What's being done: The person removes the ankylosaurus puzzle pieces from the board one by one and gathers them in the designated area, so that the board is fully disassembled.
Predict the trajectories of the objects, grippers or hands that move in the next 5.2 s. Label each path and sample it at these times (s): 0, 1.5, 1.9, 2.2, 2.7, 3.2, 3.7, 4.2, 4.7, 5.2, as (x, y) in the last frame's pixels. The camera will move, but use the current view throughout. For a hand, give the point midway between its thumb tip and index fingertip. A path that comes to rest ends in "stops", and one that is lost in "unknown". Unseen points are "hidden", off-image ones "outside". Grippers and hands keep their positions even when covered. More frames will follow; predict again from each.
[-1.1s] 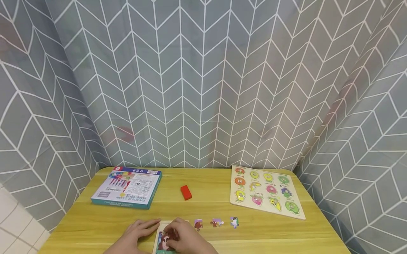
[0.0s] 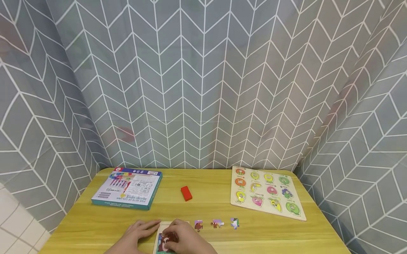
blue and brown puzzle piece with dinosaur face: (163, 239) (165, 235) (171, 228) (186, 222) (201, 233) (198, 246) stops
right hand: (159, 242) (163, 236) (169, 230) (182, 224) (199, 234) (195, 249) stops

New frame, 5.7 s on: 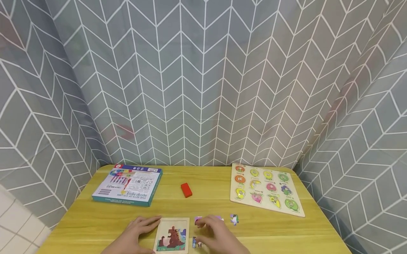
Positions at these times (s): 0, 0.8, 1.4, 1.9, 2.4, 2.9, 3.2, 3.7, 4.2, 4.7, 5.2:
right hand: (193, 233) (168, 225) (168, 233) (170, 233) (171, 233) (171, 233) (171, 233) (169, 235) stops

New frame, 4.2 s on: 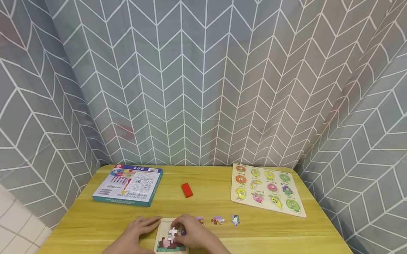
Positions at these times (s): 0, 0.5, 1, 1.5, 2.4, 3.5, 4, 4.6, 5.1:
dark brown cross-shaped puzzle piece: (173, 234) (173, 234) (174, 233) (173, 233) (174, 233) (185, 223) (219, 222) (218, 239) (218, 239)
right hand: (169, 237) (170, 236) (169, 237) (170, 236) (167, 236) (182, 222) (218, 223) (216, 240) (216, 242)

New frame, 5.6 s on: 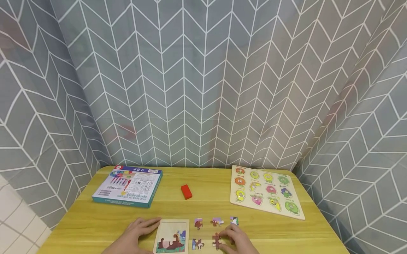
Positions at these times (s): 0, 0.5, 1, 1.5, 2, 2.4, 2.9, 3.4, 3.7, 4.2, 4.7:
right hand: (215, 243) (216, 242) (216, 241) (217, 230) (197, 220) (182, 227) (179, 241) (180, 241) (179, 239) stops

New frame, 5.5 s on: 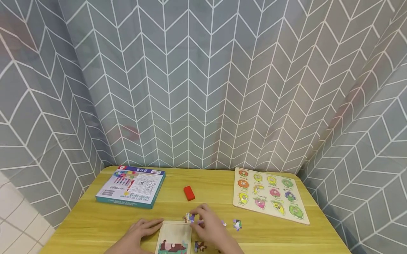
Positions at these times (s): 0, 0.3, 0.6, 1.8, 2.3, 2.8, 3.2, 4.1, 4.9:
purple-blue puzzle piece with brown tab: (189, 219) (200, 214) (218, 222) (239, 244) stops
right hand: (186, 221) (197, 216) (216, 224) (239, 246) (239, 246) (239, 245) (240, 245) (239, 242) (197, 221)

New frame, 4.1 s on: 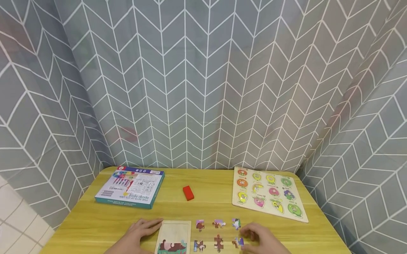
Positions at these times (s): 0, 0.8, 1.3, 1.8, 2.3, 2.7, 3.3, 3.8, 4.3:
right hand: (238, 241) (196, 221) (166, 238) (161, 247) stops

